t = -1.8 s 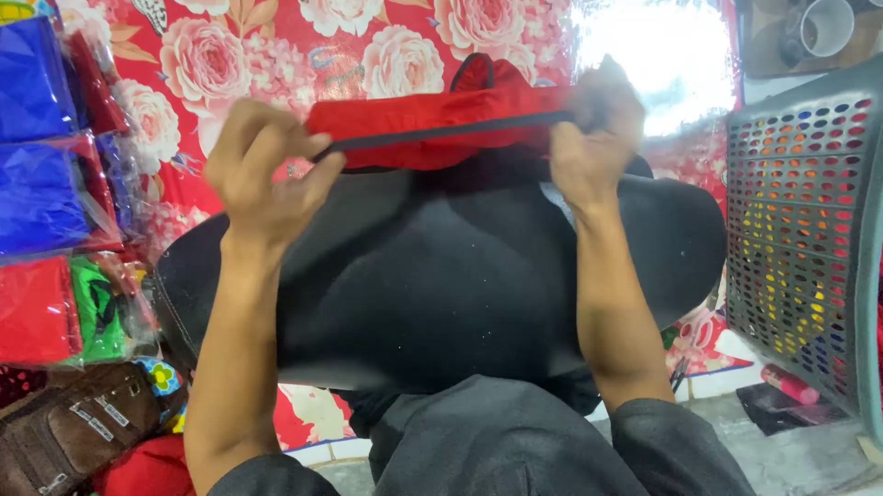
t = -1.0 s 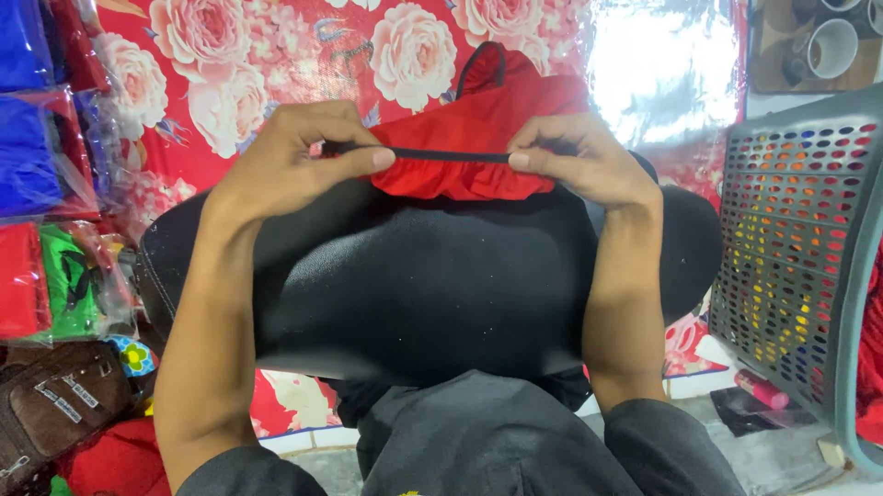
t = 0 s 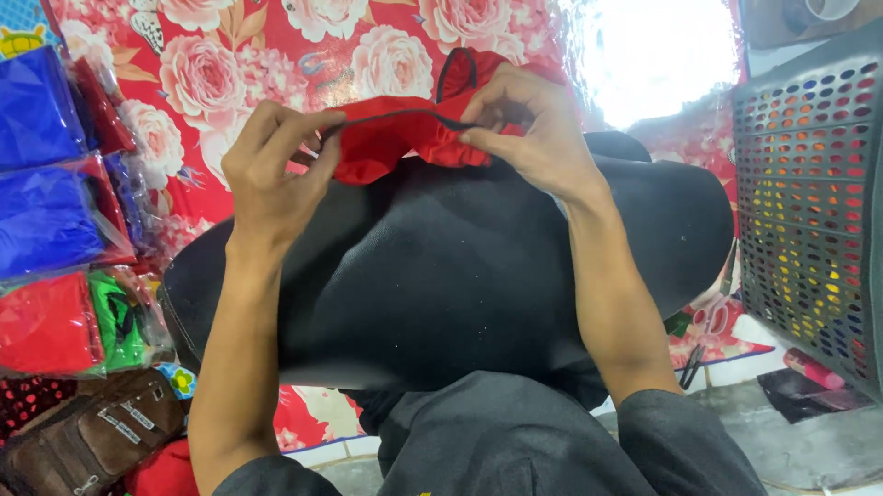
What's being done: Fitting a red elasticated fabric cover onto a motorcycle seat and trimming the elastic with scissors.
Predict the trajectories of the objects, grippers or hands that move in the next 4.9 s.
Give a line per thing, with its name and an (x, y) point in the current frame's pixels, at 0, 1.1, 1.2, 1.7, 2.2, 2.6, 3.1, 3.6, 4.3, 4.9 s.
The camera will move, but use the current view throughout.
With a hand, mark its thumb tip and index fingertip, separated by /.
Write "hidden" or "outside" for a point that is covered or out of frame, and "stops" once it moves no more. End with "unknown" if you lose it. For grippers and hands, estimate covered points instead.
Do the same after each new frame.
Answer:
red fabric seat cover with black elastic: (421, 124) (402, 125) (400, 121) (436, 111) (403, 116) (379, 112) (406, 118) (386, 122) (383, 153) (404, 146)
left hand: (332, 124)/(335, 113) (392, 154)/(377, 130) (372, 145)/(375, 147) (355, 148)/(348, 151) (335, 164)/(330, 170) (289, 139)/(284, 131) (325, 158)/(307, 164) (211, 168)/(220, 180) (330, 208)/(332, 194) (301, 137)/(274, 174)
right hand: (457, 132)/(467, 121) (427, 148)/(437, 140) (420, 146)/(424, 145) (397, 170)/(438, 172) (444, 148)/(436, 119) (473, 105)/(466, 112) (546, 118)/(542, 124) (569, 136)/(564, 160) (454, 193)/(445, 169) (481, 115)/(511, 145)

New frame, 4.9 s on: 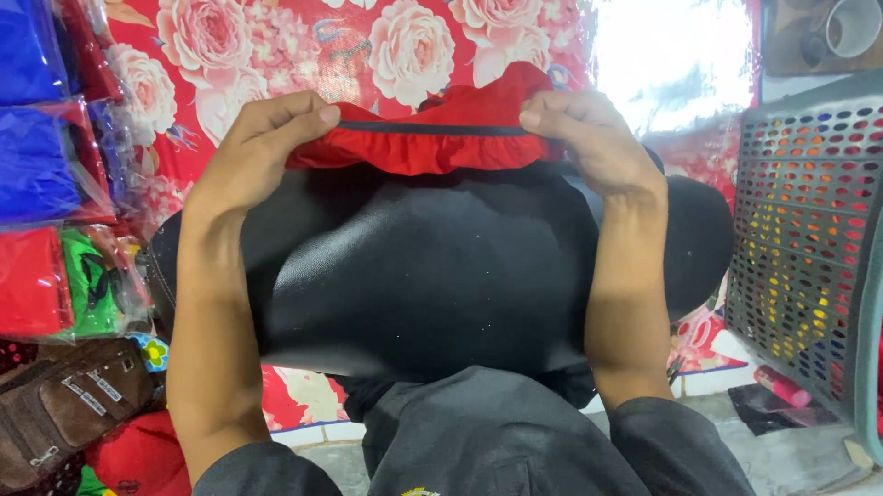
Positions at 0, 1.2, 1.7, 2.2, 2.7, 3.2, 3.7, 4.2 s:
red fabric seat cover with black elastic: (441, 135) (449, 239) (462, 203) (467, 204) (462, 200) (467, 200) (491, 212) (478, 197)
left hand: (333, 112)/(302, 148) (436, 278)/(450, 288) (475, 312)/(491, 268) (469, 296)/(482, 277) (472, 306)/(478, 277) (472, 302)/(479, 280) (465, 281)/(463, 257) (427, 228)/(421, 209)
right hand: (522, 112)/(548, 146) (483, 351)/(466, 334) (502, 277)/(492, 282) (502, 279)/(497, 292) (499, 275)/(492, 285) (519, 277)/(503, 265) (737, 343)/(743, 345) (697, 345)/(695, 341)

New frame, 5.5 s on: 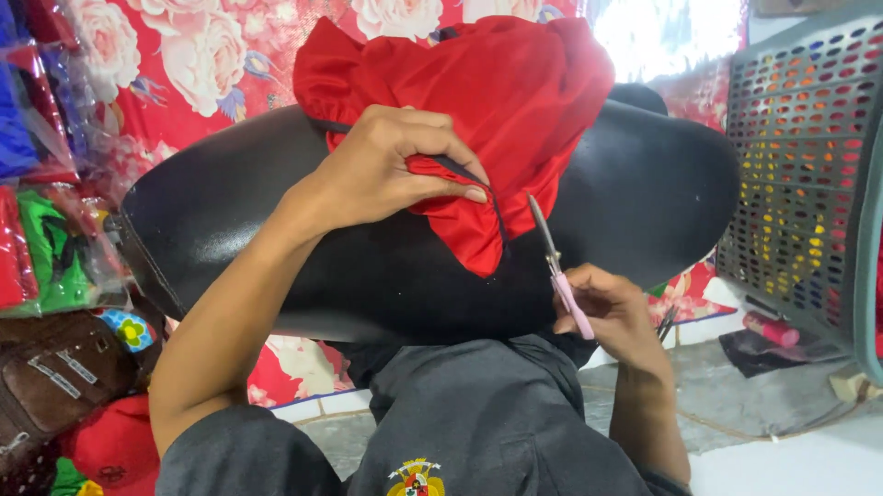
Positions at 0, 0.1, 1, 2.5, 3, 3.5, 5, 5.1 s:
pink-handled scissors: (555, 265) (552, 259) (532, 255) stops
right hand: (549, 327)/(559, 301) (550, 327)/(554, 298) (532, 323)/(543, 301) (522, 319)/(537, 299) (521, 315)/(540, 298) (527, 320)/(542, 299) (518, 319)/(542, 296) (515, 318)/(543, 295)

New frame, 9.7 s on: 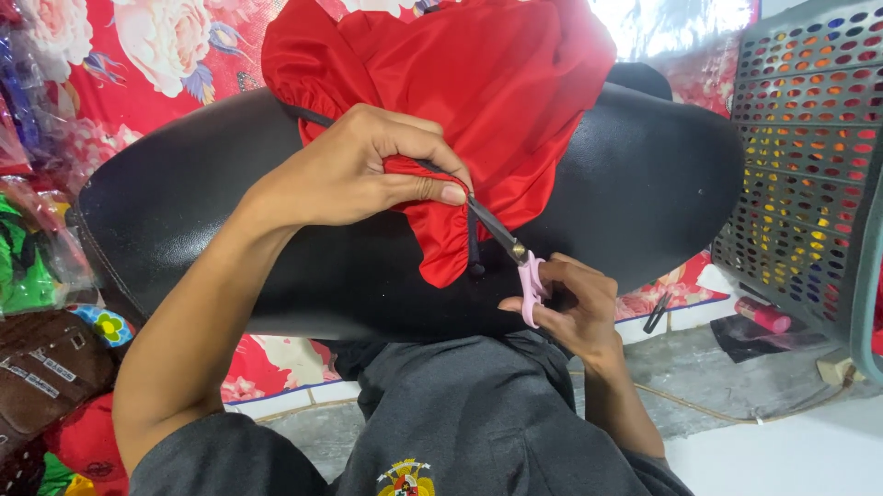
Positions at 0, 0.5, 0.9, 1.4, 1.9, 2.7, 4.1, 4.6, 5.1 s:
red fabric seat cover with black elastic: (459, 101) (459, 100) (459, 101) (460, 101) (459, 100) (460, 102) (461, 116) (459, 127) (452, 104)
pink-handled scissors: (519, 252) (524, 251) (521, 250) (528, 248) (517, 248) (512, 252) (768, 258) (687, 274) (642, 282)
left hand: (460, 204)/(474, 192) (461, 203)/(474, 191) (460, 203)/(474, 191) (460, 203)/(474, 191) (459, 207)/(472, 192) (460, 206)/(461, 196) (436, 206)/(474, 164) (429, 237)/(443, 216) (474, 213)/(434, 163)
right hand: (500, 308)/(534, 285) (504, 308)/(540, 284) (503, 306)/(536, 284) (506, 304)/(539, 284) (500, 306)/(534, 284) (496, 310)/(527, 285) (701, 274)/(716, 290) (644, 289)/(650, 295) (666, 301)/(668, 306)

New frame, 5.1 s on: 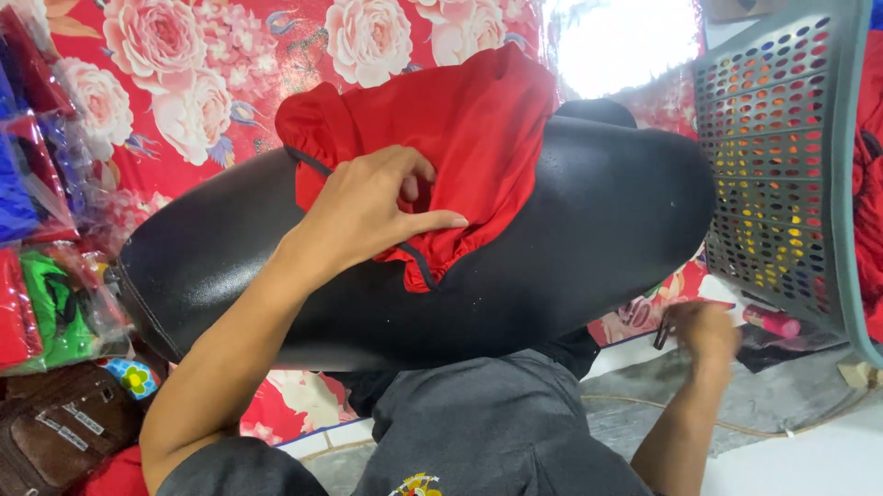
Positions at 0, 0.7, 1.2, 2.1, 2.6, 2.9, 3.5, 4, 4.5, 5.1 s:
red fabric seat cover with black elastic: (435, 138) (417, 139) (389, 142) (318, 71) (356, 73) (362, 68) (340, 44) (334, 0) (355, 10) outside
left hand: (462, 227)/(425, 190) (454, 233)/(412, 194) (365, 292)/(373, 236) (235, 49)/(236, 42) (319, 67)/(321, 54) (376, 0)/(320, 42) (301, 54)/(308, 41) outside (266, 7)/outside (310, 6)/(296, 22)
right hand: (671, 312)/(675, 318) (472, 169)/(508, 133) (410, 315)/(419, 241) outside (383, 4)/(384, 22) (392, 8)/(397, 38) (383, 26)/(375, 32) outside outside outside/(415, 1)

